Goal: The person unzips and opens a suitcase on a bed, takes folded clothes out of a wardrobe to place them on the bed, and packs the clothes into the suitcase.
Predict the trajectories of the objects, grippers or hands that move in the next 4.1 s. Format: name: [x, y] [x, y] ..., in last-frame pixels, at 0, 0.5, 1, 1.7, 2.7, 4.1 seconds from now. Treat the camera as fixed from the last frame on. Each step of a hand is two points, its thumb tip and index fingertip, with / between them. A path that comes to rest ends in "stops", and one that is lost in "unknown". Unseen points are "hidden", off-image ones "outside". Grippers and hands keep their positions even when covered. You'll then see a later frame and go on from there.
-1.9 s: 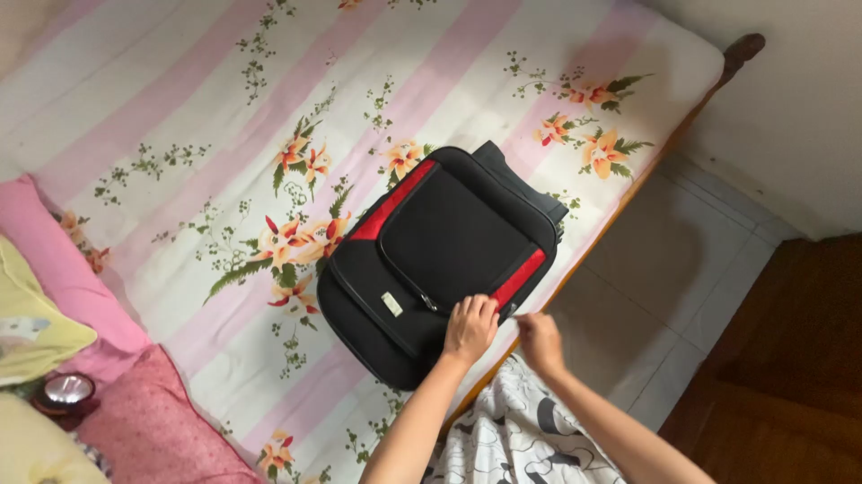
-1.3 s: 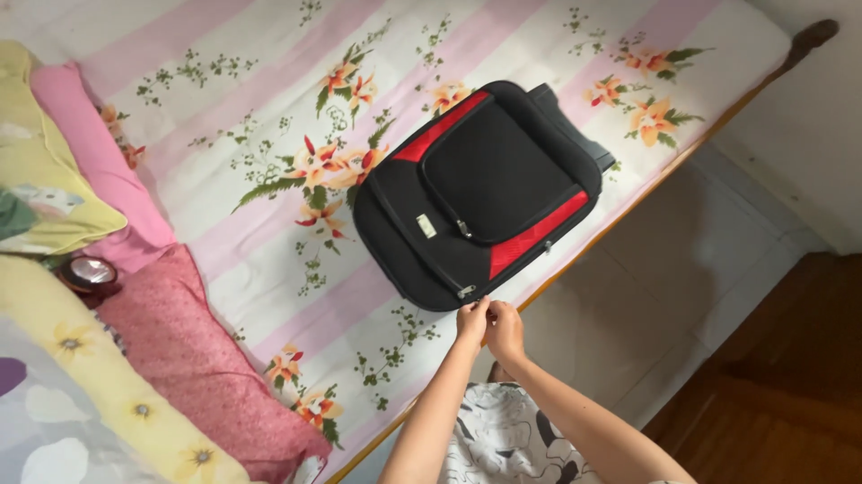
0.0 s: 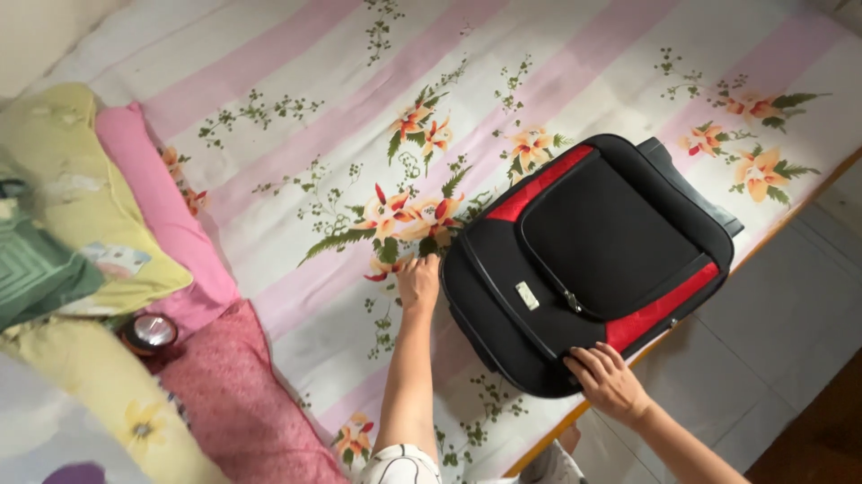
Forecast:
black and red suitcase: [587, 262] [586, 259] [648, 243] [542, 185] [533, 208] [536, 203]
left hand: [435, 260]/[431, 266] [453, 222]/[455, 215] [542, 323]/[528, 286] [404, 184]/[376, 175] [488, 312]/[480, 304] [483, 315]/[474, 308]
right hand: [581, 378]/[567, 357] [594, 373]/[580, 339] [648, 289]/[671, 269] [572, 214]/[577, 178] [585, 296]/[582, 273] [557, 287]/[555, 263]

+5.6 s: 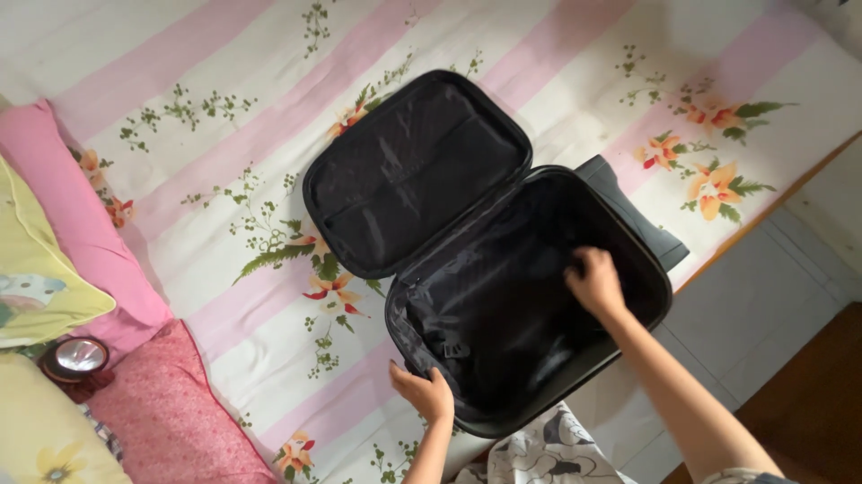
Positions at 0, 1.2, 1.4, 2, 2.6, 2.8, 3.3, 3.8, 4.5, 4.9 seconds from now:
black and red suitcase: [488, 255] [606, 263] stops
left hand: [428, 364]/[393, 354] outside outside outside outside outside outside outside outside outside
right hand: [570, 267]/[581, 249] outside outside outside outside outside outside outside outside outside

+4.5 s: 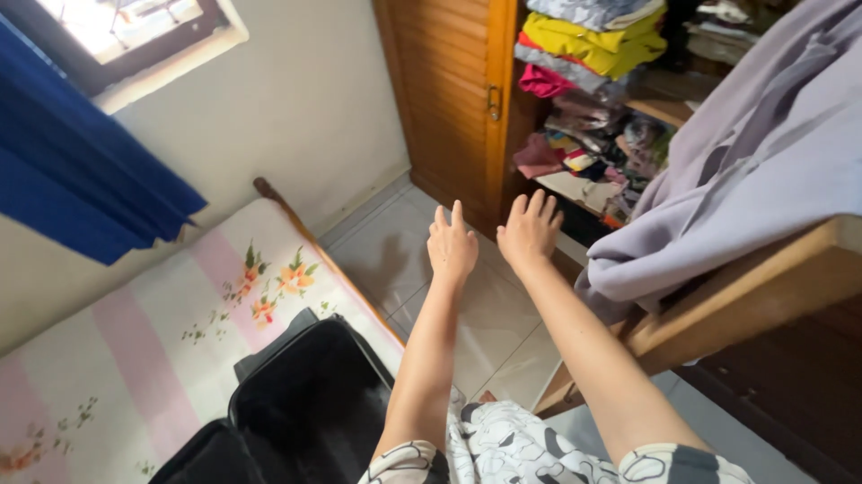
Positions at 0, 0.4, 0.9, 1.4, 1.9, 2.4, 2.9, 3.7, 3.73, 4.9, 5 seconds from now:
wooden wardrobe door draped with clothes: [700, 302] [743, 330] [793, 63] stops
stack of folded blue floral and yellow clothes: [595, 27] [595, 27] [595, 27] [595, 27] [595, 27] outside outside outside outside [414, 167] [384, 195]
left hand: [471, 237]/[454, 202] [532, 225]/[520, 186] [565, 215]/[561, 174] [550, 119]/[543, 79] [571, 34]/outside [590, 19]/outside [577, 20]/[564, 25] [580, 5]/[592, 17] [578, 0]/[593, 13] [392, 158]/[402, 139] [363, 190]/[372, 170]
right hand: [501, 230]/[525, 198] [615, 224]/[642, 191] [613, 187]/[638, 148] [611, 111]/[633, 70] [616, 9]/outside outside outside outside outside [437, 134]/[426, 94] [408, 155]/[391, 146]

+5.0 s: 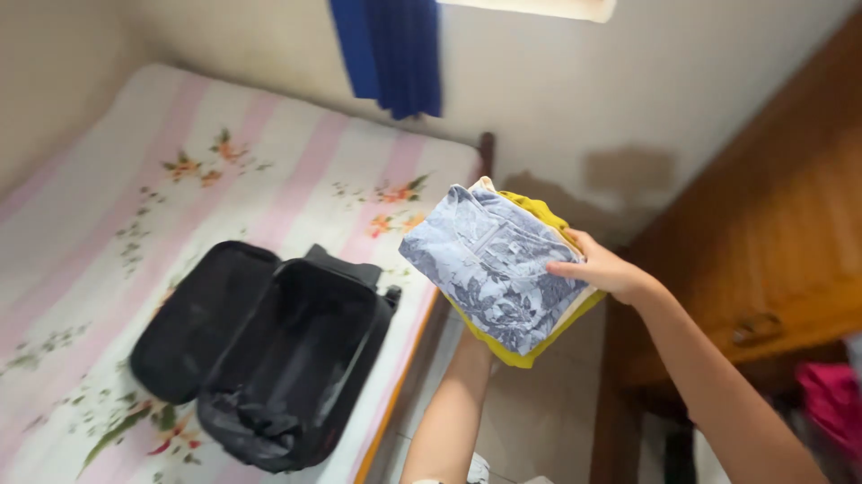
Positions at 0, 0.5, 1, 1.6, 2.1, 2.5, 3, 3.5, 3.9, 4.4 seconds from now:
stack of folded blue floral and yellow clothes: [498, 269] [380, 263] [354, 207] [365, 227] [360, 209] [372, 199] [372, 199] [372, 199] hidden hidden
left hand: [480, 250]/[516, 237] [343, 250]/[378, 240] [315, 202]/[342, 199] [365, 239]/[345, 244] [370, 235]/[358, 222] [369, 225]/[360, 199] [446, 189]/[447, 154] [636, 200]/[667, 152] outside outside
right hand: [550, 265]/[557, 235] [403, 249]/[401, 241] [373, 191]/[370, 180] [383, 227]/[395, 213] [376, 225]/[369, 205] [412, 215]/[415, 191] [478, 194]/[498, 170] [668, 215]/[722, 190] outside outside

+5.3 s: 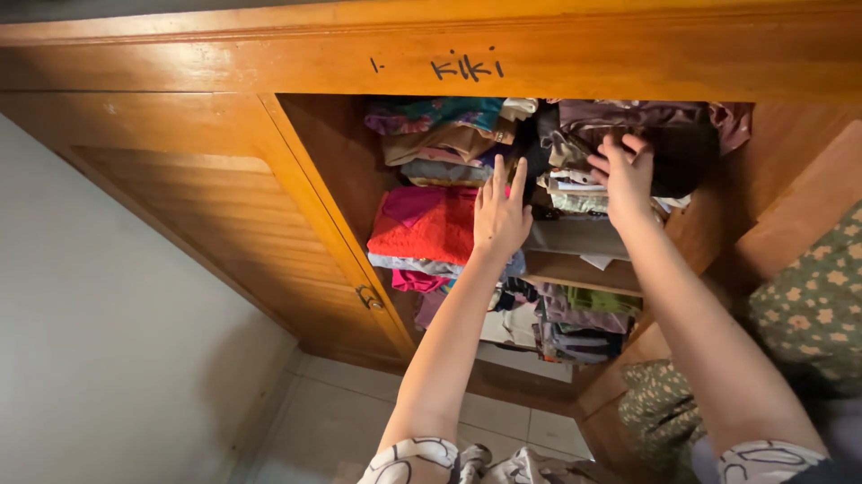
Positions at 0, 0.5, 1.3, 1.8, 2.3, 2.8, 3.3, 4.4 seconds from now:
folded beige and navy trousers: hidden hidden hidden hidden [437, 92] [457, 85] [416, 148] [419, 200]
left hand: [527, 210]/[520, 159] [511, 160]/[498, 110] [481, 127]/[466, 79] [481, 130]/[460, 95] [468, 133]/[454, 114] [437, 98]/[431, 100] [409, 151]/[418, 146] [385, 187]/[398, 180]
right hand: [610, 138]/[622, 138] [526, 108]/[556, 77] [507, 26]/outside [494, 80]/[495, 49] [458, 97]/[455, 60] [482, 80]/[491, 45] [429, 171]/[403, 144] [521, 128]/[490, 146]

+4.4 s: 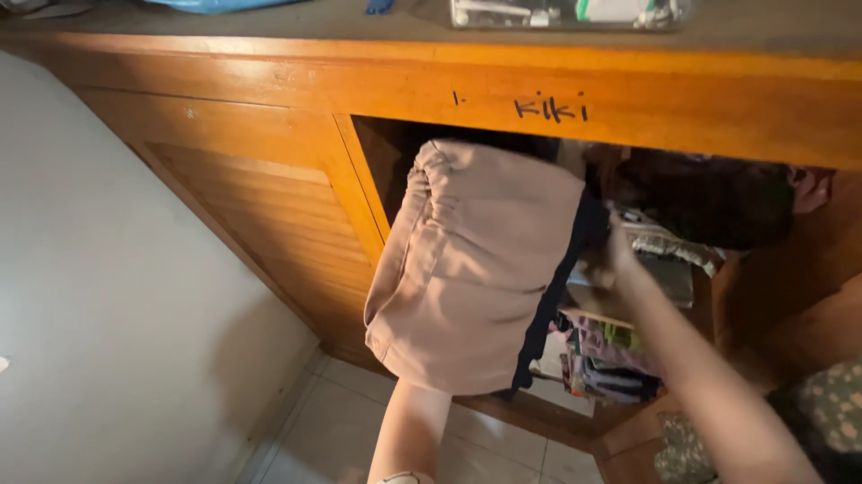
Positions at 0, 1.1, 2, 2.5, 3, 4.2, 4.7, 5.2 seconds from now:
folded beige and navy trousers: [482, 266] [461, 284] [519, 269] [515, 253] [524, 247] [575, 237] [598, 257] [621, 267]
black garment: [465, 137] [465, 137] [465, 137] [465, 137] [465, 137] [463, 197] [475, 196] [515, 186]
left hand: [449, 250]/[461, 241] [426, 278]/[442, 269] [492, 207]/[506, 200] [478, 239]/[492, 231] [496, 205]/[511, 198] [431, 178]/[453, 172] [479, 228]/[444, 210] [512, 132]/[517, 132]
right hand: [606, 203]/[567, 216] [522, 141]/[531, 134] [533, 129]/[540, 99] [618, 151]/[645, 112] [591, 229]/[570, 234] [656, 212]/[620, 209] [669, 238]/[637, 236] [687, 233]/[658, 234]

